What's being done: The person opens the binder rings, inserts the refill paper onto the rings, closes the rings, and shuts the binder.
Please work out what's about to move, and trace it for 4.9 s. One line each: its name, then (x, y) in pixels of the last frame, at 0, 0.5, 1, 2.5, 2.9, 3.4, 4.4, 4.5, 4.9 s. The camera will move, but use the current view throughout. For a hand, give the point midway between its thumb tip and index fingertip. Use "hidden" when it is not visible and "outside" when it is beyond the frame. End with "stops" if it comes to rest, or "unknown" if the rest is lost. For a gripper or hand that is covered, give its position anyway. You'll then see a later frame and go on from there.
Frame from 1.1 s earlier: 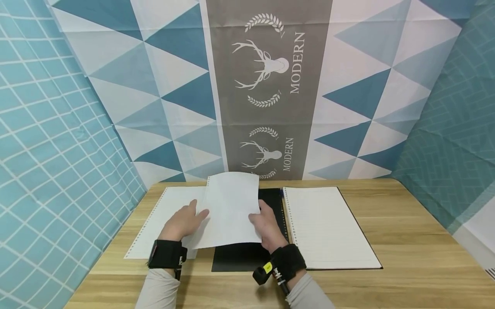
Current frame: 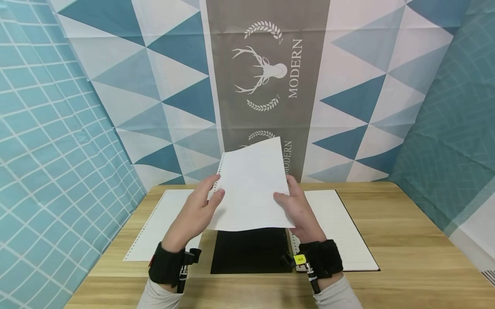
white punched refill paper: (251, 186) (264, 184) (284, 181) (325, 181) (321, 183) (323, 184) (326, 186) stops
left hand: (216, 184) (234, 188) (253, 187) (275, 200) (282, 200) (284, 202) (286, 211) stops
right hand: (273, 185) (291, 178) (311, 177) (354, 175) (350, 176) (348, 176) (354, 176) stops

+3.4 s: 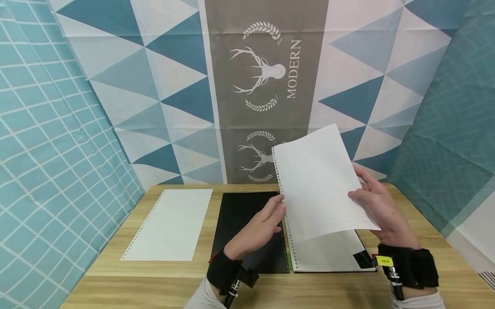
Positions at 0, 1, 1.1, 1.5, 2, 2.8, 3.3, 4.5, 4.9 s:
white punched refill paper: (320, 185) (324, 187) (323, 187) (324, 189) (323, 190) (318, 191) (320, 193) (318, 212) (316, 219)
left hand: (282, 203) (283, 211) (284, 213) (284, 214) (287, 217) (288, 217) (286, 223) (289, 245) (292, 246)
right hand: (345, 176) (352, 176) (350, 177) (350, 177) (352, 176) (344, 176) (339, 184) (325, 196) (322, 200)

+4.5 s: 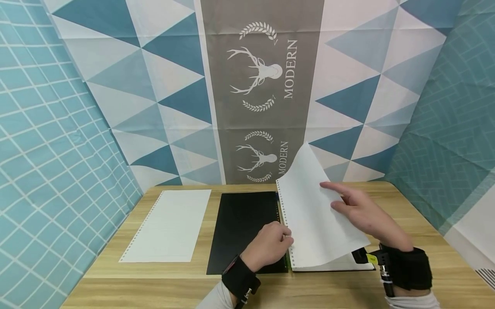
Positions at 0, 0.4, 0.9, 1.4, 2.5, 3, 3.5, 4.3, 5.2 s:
white punched refill paper: (316, 211) (314, 219) (315, 226) (319, 234) (326, 242) (326, 242) (323, 234) (319, 220) (321, 223)
left hand: (287, 245) (290, 246) (291, 250) (291, 251) (291, 254) (289, 252) (287, 244) (288, 244) (292, 250)
right hand: (323, 196) (320, 199) (321, 205) (319, 210) (352, 210) (349, 212) (344, 213) (337, 210) (339, 211)

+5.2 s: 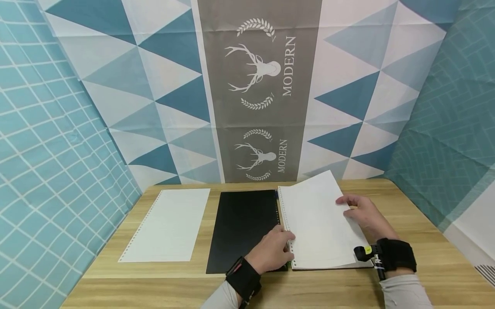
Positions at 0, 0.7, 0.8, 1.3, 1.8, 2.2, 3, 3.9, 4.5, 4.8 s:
left hand: (291, 249) (290, 255) (290, 254) (291, 253) (293, 253) (293, 254) (293, 256) (294, 258) (295, 261) (289, 257)
right hand: (339, 209) (337, 210) (339, 211) (340, 213) (340, 212) (342, 213) (276, 212) (270, 200) (274, 218) (280, 226)

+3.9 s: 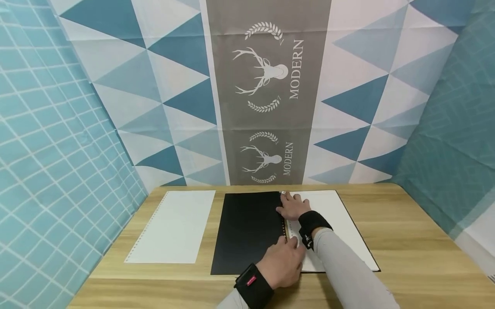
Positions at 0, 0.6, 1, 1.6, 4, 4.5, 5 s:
white punched refill paper: (174, 224) (174, 224) (174, 224) (175, 225) (182, 218) (203, 212) (224, 198)
left hand: (300, 262) (302, 265) (295, 260) (182, 231) (160, 224) (178, 207) (189, 196)
right hand: (276, 203) (279, 221) (286, 229) (226, 221) (203, 237) (216, 221) (242, 205)

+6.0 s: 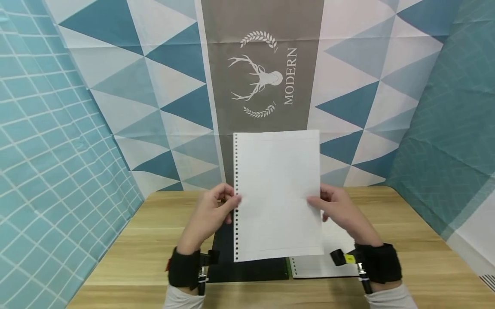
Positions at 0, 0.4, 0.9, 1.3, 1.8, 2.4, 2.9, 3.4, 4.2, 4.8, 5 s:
white punched refill paper: (278, 195) (309, 186) (319, 218) (317, 238) (289, 235) (290, 210) (293, 210) (296, 210) (294, 217) stops
black ring binder: (285, 264) (285, 264) (285, 264) (281, 237) (256, 235) stops
left hand: (235, 200) (271, 208) (282, 228) (275, 243) (250, 236) (253, 210) (259, 216) (261, 222) (258, 230) stops
right hand: (305, 195) (334, 193) (342, 209) (331, 224) (305, 224) (310, 202) (315, 203) (317, 204) (316, 211) (319, 214) (319, 215)

